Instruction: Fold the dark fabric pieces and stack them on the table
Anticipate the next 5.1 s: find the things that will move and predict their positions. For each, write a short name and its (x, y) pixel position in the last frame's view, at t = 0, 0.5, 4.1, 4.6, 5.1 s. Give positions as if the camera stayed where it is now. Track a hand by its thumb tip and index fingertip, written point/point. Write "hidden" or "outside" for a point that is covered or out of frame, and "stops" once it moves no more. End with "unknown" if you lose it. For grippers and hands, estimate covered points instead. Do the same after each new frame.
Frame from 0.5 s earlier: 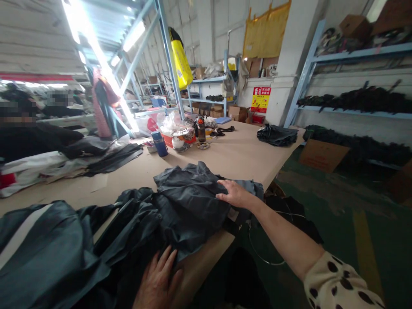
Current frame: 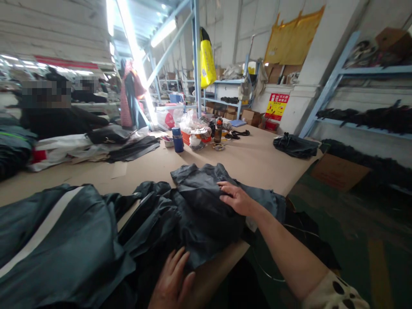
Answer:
pile of dark fabric pieces: (206, 210) hidden (206, 225) stops
dark grey fabric piece: hidden hidden (151, 282) (212, 211) (258, 169)
right hand: (220, 199)/(221, 202) (224, 243)/(215, 245) (181, 209)/(191, 209) (228, 175)/(232, 181) (268, 154)/(267, 150)

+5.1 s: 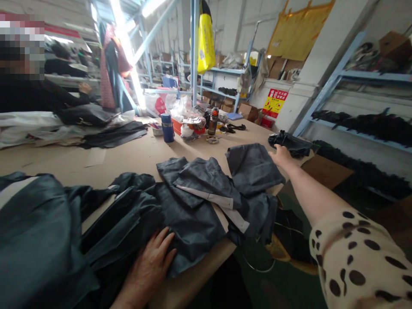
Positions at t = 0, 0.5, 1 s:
dark grey fabric piece: (253, 168) (250, 178) (250, 178)
dark fabric piece with pale strip: (206, 183) (205, 180) (190, 197)
left hand: (172, 249)/(173, 235) (172, 249)/(174, 236) (173, 225)/(177, 222)
right hand: (264, 153)/(263, 149) (212, 192)/(212, 194) (202, 199)/(201, 198)

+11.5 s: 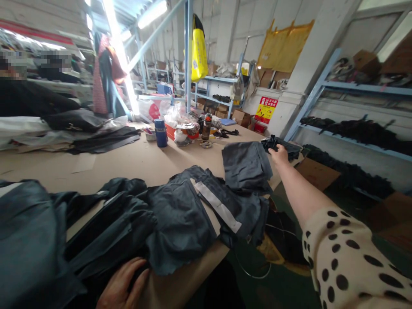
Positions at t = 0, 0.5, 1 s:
dark fabric piece with pale strip: (219, 194) (243, 174) (243, 174)
dark fabric piece with pale strip: (222, 204) (216, 196) (225, 209)

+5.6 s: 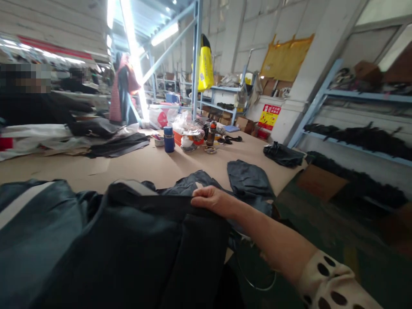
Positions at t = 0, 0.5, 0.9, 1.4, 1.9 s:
dark fabric piece with pale strip: (145, 253) (245, 170) (243, 179) stops
dark fabric piece with pale strip: hidden (241, 215) (243, 210) (236, 212) (196, 245)
right hand: (189, 205)/(199, 207) (264, 154)/(265, 157) (220, 216)/(220, 207) (231, 192)/(229, 197) (187, 223)/(187, 224)

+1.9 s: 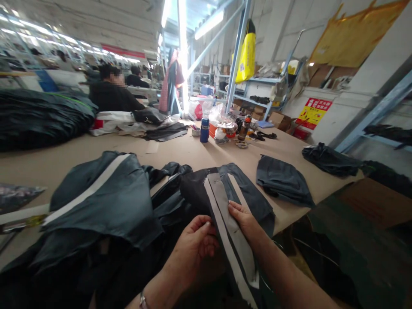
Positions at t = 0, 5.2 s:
pile of dark fabric pieces: (196, 193) (211, 205)
dark fabric piece with pale strip: (229, 227) (285, 180)
left hand: (216, 223)/(214, 226) (184, 227)/(193, 223)
right hand: (227, 206)/(223, 207) (250, 191)/(243, 194)

